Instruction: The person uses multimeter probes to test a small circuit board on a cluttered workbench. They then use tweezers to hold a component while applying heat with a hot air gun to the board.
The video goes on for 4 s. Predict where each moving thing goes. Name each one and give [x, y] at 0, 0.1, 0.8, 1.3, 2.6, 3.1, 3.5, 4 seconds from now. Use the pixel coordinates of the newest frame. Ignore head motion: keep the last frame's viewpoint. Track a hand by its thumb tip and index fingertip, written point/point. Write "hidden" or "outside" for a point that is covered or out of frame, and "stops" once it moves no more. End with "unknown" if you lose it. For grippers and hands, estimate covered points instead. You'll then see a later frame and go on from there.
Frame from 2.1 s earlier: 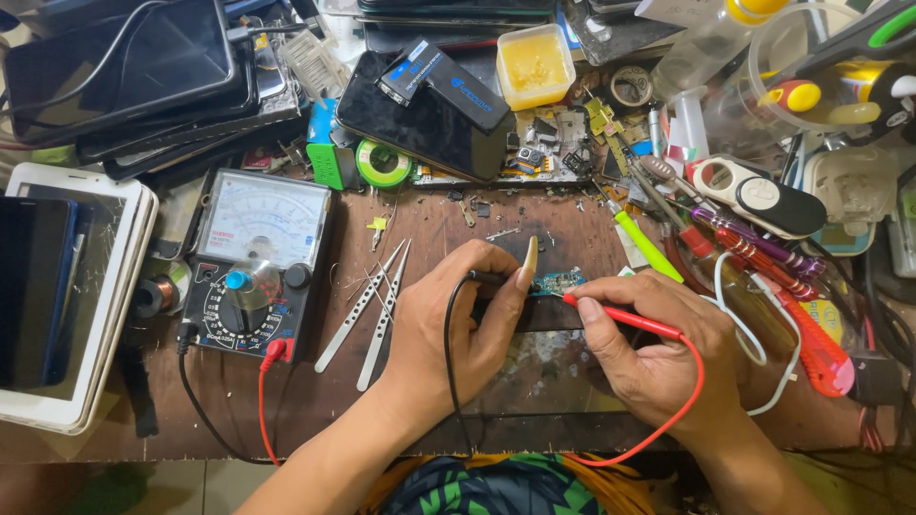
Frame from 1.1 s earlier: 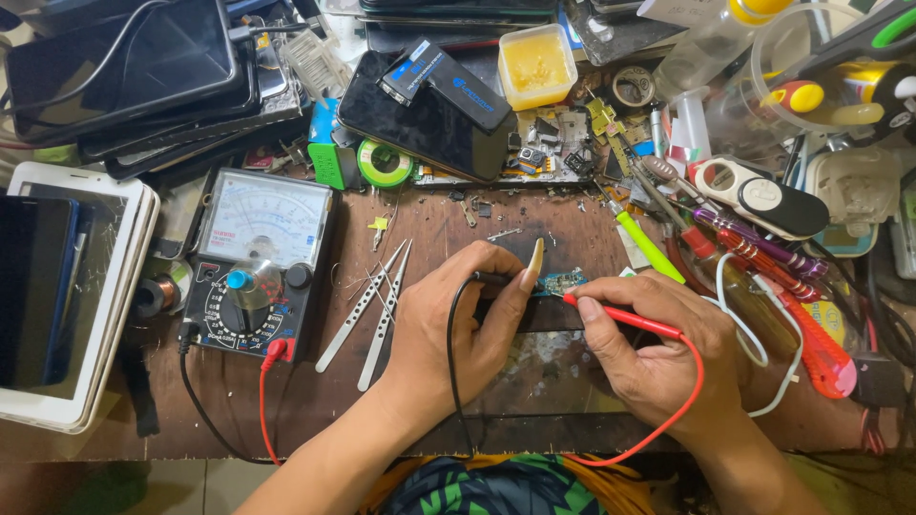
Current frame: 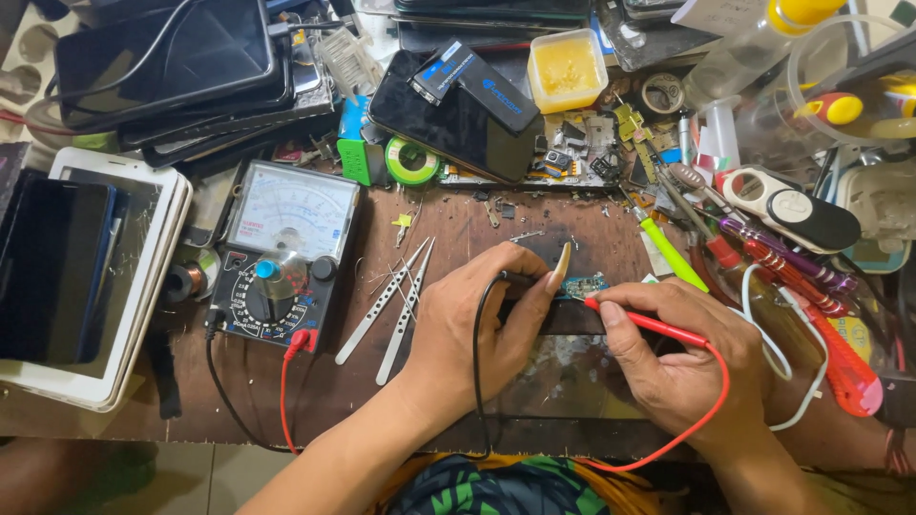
black multimeter probe: [525, 279] [525, 279] [501, 277] [507, 275] [510, 278] [486, 270] [497, 272] [500, 272]
left hand: [554, 273]/[540, 287] [555, 273]/[541, 286] [532, 270]/[525, 289] [540, 268]/[530, 285] [543, 272]/[534, 286] [514, 260]/[506, 284] [525, 265]/[519, 284] [524, 264]/[515, 283]
right hand: [608, 301]/[602, 301] [609, 303]/[603, 303] [618, 304]/[605, 297] [609, 301]/[596, 291] [614, 300]/[599, 292] [611, 306]/[602, 296] [609, 317]/[601, 303] [596, 316]/[583, 303]

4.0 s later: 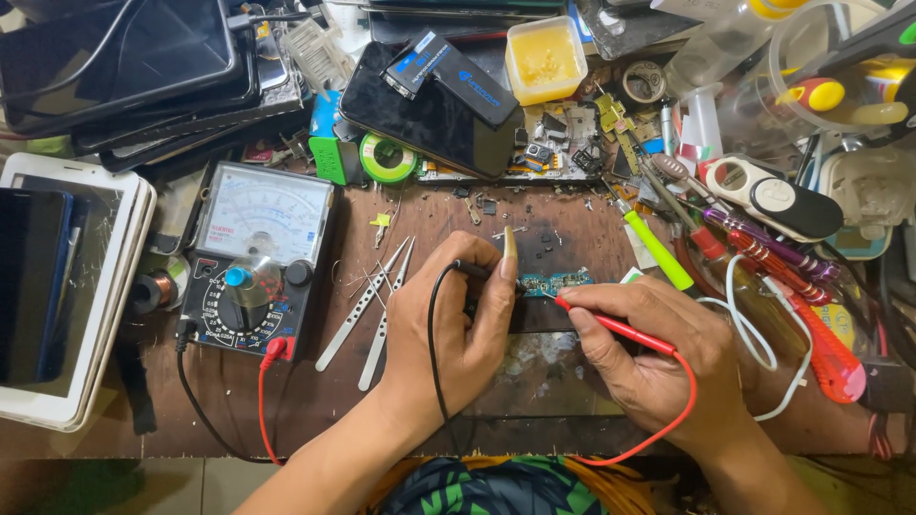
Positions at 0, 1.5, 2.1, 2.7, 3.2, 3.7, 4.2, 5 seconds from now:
red multimeter probe: [615, 326] [610, 322] [610, 319] [648, 346] [742, 394] [691, 344] [695, 349] [698, 367]
black multimeter probe: [479, 272] [485, 271] [484, 268] [457, 302] [325, 305] [334, 294] hidden hidden
left hand: [504, 263]/[496, 282] [510, 265]/[502, 281] [510, 262]/[502, 281] [475, 284]/[476, 281] [340, 323]/[329, 305] [351, 378]/[385, 321] [338, 432]/[404, 333] [376, 367]/[407, 338]
right hand: [579, 313]/[566, 301] [573, 313]/[558, 300] [573, 311]/[559, 298] [629, 348]/[613, 324] [791, 396]/[732, 365] [708, 362]/[680, 353] [687, 370]/[669, 357] [791, 364]/[781, 342]

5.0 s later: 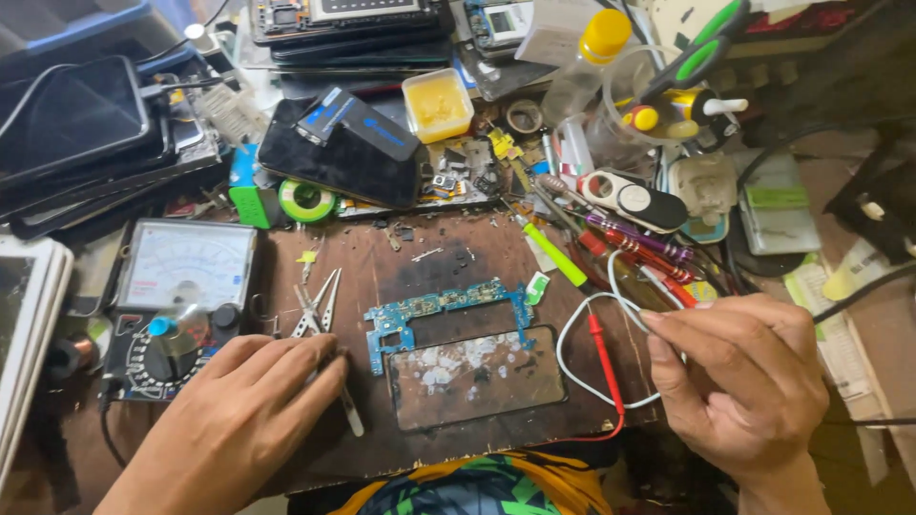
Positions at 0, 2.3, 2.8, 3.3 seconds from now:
thin plain metal tweezers: [336, 375] [331, 303] [355, 291] [367, 295]
hot air gun: hidden hidden [706, 279] [687, 256]
left hand: [313, 397]/[342, 365] [389, 295]/[386, 277] [393, 285]/[395, 268] [398, 285]/[397, 276]

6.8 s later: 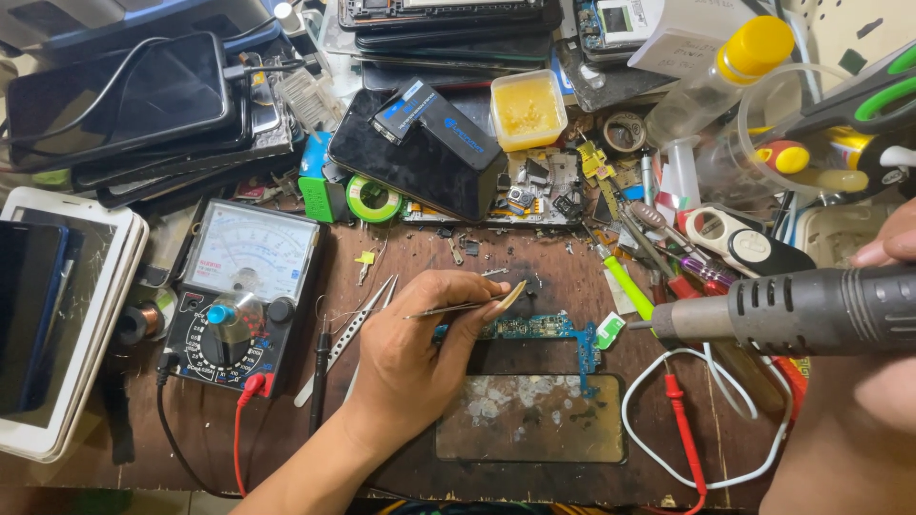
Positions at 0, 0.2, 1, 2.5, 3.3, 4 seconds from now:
thin plain metal tweezers: [455, 308] [457, 321] [473, 364] [477, 346] [477, 346] [429, 308]
left hand: [487, 305]/[484, 296] [491, 314]/[483, 310] [511, 357]/[503, 350] [516, 346]/[507, 336] [514, 347]/[508, 338] [466, 302]/[464, 298]

